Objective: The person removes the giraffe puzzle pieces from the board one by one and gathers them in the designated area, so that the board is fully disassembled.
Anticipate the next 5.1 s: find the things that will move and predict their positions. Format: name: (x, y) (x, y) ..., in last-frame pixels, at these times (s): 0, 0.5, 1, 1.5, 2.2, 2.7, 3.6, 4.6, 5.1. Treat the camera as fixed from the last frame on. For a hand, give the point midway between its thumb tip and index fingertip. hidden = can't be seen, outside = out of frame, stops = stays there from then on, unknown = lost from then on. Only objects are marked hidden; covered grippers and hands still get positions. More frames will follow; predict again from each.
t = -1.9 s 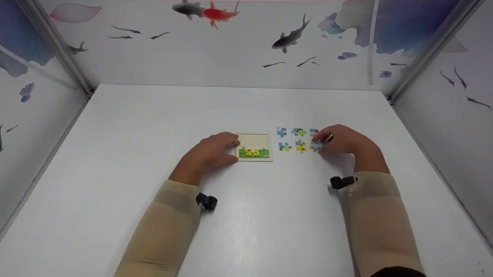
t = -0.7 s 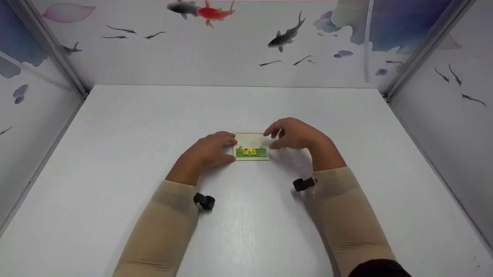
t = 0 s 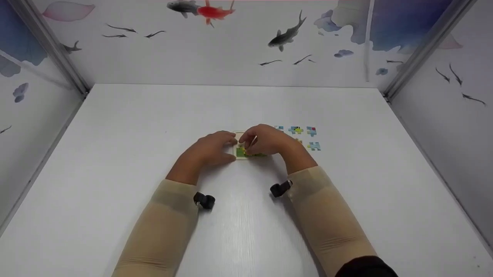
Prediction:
green and yellow corner puzzle piece: (241, 152) (241, 152) (242, 152) (242, 151) (263, 152) (281, 155) (283, 162) stops
right hand: (248, 149) (248, 153) (249, 153) (250, 152) (269, 153) (288, 157) (282, 155) (257, 153) (256, 156)

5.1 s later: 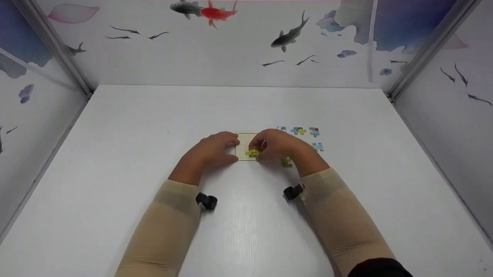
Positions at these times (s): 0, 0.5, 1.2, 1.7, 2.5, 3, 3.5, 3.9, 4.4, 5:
yellow giraffe-legs puzzle piece: (252, 153) (252, 153) (262, 150) (293, 150) (304, 160) stops
right hand: (258, 156) (258, 156) (267, 153) (297, 153) (308, 163) (299, 155) (275, 151) (269, 155) stops

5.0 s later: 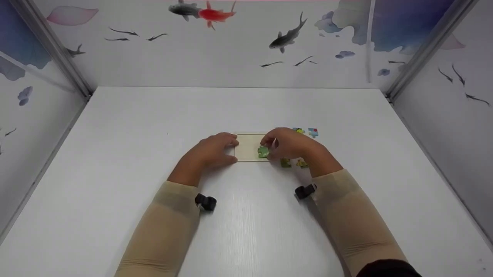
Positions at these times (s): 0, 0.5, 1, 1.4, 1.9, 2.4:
green corner puzzle piece: (263, 152) (294, 147) (321, 155) (321, 159) stops
right hand: (268, 153) (299, 149) (325, 157) (326, 161) (327, 162) (324, 157)

